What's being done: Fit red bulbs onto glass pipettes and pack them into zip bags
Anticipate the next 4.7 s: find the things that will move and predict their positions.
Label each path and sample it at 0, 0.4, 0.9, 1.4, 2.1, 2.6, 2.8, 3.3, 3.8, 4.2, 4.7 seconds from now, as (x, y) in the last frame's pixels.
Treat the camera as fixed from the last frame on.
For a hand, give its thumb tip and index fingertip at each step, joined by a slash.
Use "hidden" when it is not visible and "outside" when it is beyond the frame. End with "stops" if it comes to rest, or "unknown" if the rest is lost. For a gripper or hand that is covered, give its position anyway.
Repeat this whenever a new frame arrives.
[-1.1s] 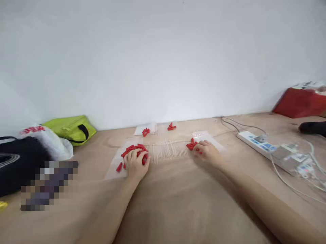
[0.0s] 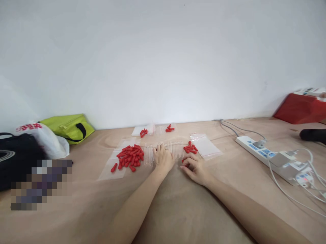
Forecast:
red rubber bulb: (184, 161) (186, 161) (168, 168) (169, 170) (169, 174) (170, 176) (169, 175) (170, 173) (171, 159) (186, 134) (196, 139)
clear glass pipette: hidden (161, 172) (162, 172) (162, 173) (163, 176) (164, 177) (163, 176) (164, 175) (164, 167) (189, 145) (202, 147)
left hand: (171, 153)/(169, 154) (151, 174)/(150, 179) (161, 176)/(157, 175) (159, 172)/(157, 176) (162, 175)/(163, 180) (163, 176)/(162, 181) (163, 175)/(162, 180) (163, 174)/(164, 177) (162, 174)/(163, 178) (162, 178)/(163, 176) (162, 178)/(164, 176)
right hand: (183, 167)/(184, 169) (185, 163)/(184, 163) (171, 171)/(168, 171) (170, 174)/(167, 174) (169, 178)/(168, 178) (168, 179)/(169, 179) (168, 179)/(168, 179) (167, 177)/(167, 177) (165, 167)/(167, 164) (185, 141)/(187, 137) (197, 144)/(199, 142)

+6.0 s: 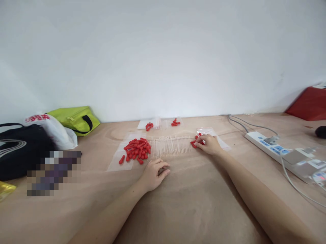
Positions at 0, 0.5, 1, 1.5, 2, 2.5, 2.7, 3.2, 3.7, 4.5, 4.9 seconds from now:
red rubber bulb: hidden (195, 142) (180, 165) (180, 164) (180, 164) (183, 159) (180, 164) (179, 166) (179, 167) (180, 169) (179, 171)
clear glass pipette: hidden hidden hidden hidden hidden (164, 164) (167, 166) (169, 167) (170, 168) (172, 169) (171, 170)
left hand: (169, 171)/(171, 169) (168, 171)/(171, 168) (164, 161)/(163, 164) (170, 143)/(165, 143) (168, 142)/(165, 143) (160, 166)/(164, 166) (163, 167)/(167, 167) (166, 168)/(169, 168) (165, 169)/(170, 168) (167, 171)/(173, 170) (168, 172)/(173, 171)
right hand: (195, 143)/(197, 144) (196, 143)/(200, 145) (183, 168)/(180, 162) (182, 167)/(177, 165) (182, 167)/(177, 165) (185, 161)/(180, 157) (182, 165)/(175, 164) (177, 168)/(173, 166) (177, 170)/(173, 169) (177, 173)/(173, 170) (176, 173)/(172, 171)

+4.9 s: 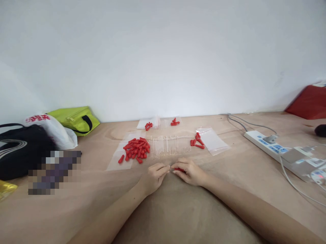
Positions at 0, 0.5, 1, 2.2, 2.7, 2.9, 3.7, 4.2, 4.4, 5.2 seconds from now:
red rubber bulb: (178, 170) (178, 171) (184, 165) (184, 148) (200, 133) (197, 135) hidden hidden hidden hidden
clear glass pipette: (170, 169) (170, 171) (171, 168) (179, 157) (205, 140) hidden hidden hidden hidden hidden
red rubber bulb: hidden hidden hidden hidden hidden hidden (192, 141) (186, 164) (186, 164) (177, 162)
left hand: (167, 171)/(172, 170) (168, 171)/(171, 173) (162, 169)/(164, 171) (169, 175)/(171, 167) (167, 173)/(170, 169) (167, 173)/(170, 169) (161, 158)/(162, 159) (167, 141)/(164, 140) (167, 139)/(165, 139) (163, 165)/(167, 164)
right hand: (175, 172)/(171, 171) (174, 174)/(169, 173) (179, 168)/(179, 168) (181, 151)/(179, 149) (198, 137)/(199, 136) (198, 138)/(200, 134) (193, 145)/(194, 146) (186, 166)/(185, 166) (186, 167)/(184, 167) (177, 164)/(172, 164)

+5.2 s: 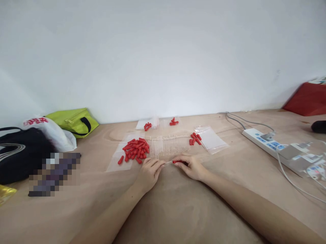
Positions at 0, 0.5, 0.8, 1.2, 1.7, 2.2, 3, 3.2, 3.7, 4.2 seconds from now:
red rubber bulb: (177, 162) (178, 165) (177, 167) (179, 168) (178, 169) (178, 166) (195, 127) (198, 133) (199, 136) (197, 137)
clear glass pipette: (167, 163) (169, 166) (169, 167) (170, 169) (170, 170) (169, 167) (200, 140) (205, 144) (206, 146) (204, 147)
left hand: (162, 165)/(166, 164) (164, 167)/(170, 166) (164, 168)/(169, 167) (166, 169)/(171, 169) (167, 170)/(172, 170) (168, 169)/(172, 167) stops
right hand: (176, 163)/(172, 164) (175, 169)/(172, 168) (175, 172)/(174, 171) (175, 172)/(175, 172) (173, 173)/(174, 173) (173, 169)/(172, 169) (193, 133)/(193, 132) (197, 136)/(199, 135) (197, 139)/(197, 139) (197, 141)/(195, 140)

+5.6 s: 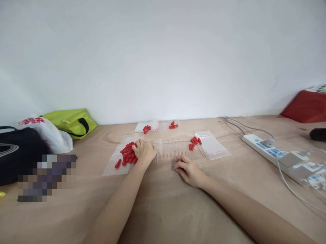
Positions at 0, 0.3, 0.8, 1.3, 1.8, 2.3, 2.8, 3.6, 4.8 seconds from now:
red rubber bulb: (179, 165) (179, 165) (179, 167) (177, 166) (177, 164) (177, 169) (178, 174) (178, 164) (198, 140)
clear glass pipette: hidden hidden hidden (157, 147) (167, 166) (169, 169) (169, 173) (168, 167) (204, 150)
left hand: (153, 145)/(148, 147) (153, 146)/(149, 146) (153, 147)/(150, 146) (157, 143)/(157, 145) (163, 169)/(167, 167) (163, 172)/(169, 168) (162, 174)/(171, 172) (165, 171)/(168, 168) (167, 176)/(170, 173)
right hand: (179, 170)/(174, 172) (178, 169)/(174, 172) (179, 169)/(174, 173) (177, 168)/(171, 167) (178, 166)/(174, 167) (174, 171)/(172, 172) (173, 177)/(173, 177) (174, 168)/(173, 164) (196, 144)/(197, 143)

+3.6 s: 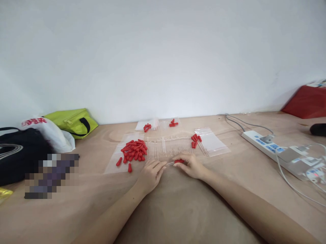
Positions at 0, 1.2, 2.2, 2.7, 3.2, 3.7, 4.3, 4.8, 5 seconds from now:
red rubber bulb: (179, 161) (198, 137) hidden hidden hidden hidden hidden hidden hidden
clear glass pipette: (169, 164) (204, 148) hidden hidden hidden hidden hidden hidden hidden
red rubber bulb: hidden hidden (190, 143) (177, 170) (176, 169) (177, 164) (178, 167) (179, 173) (179, 173)
clear glass pipette: hidden hidden hidden hidden hidden (167, 165) (169, 167) (169, 172) (170, 173)
left hand: (165, 168)/(168, 165) (168, 173)/(171, 170) (162, 163)/(162, 165) (162, 142)/(159, 144) (162, 140)/(159, 141) (162, 168)/(165, 166) (163, 169)/(168, 167) (163, 171)/(169, 173) (166, 172)/(169, 175)
right hand: (175, 165)/(173, 162) (196, 141)/(197, 140) (193, 145)/(193, 144) (178, 171)/(172, 169) (177, 171)/(174, 171) (177, 166)/(174, 165) (175, 170)/(171, 168) (174, 175)/(174, 175) (173, 175)/(174, 175)

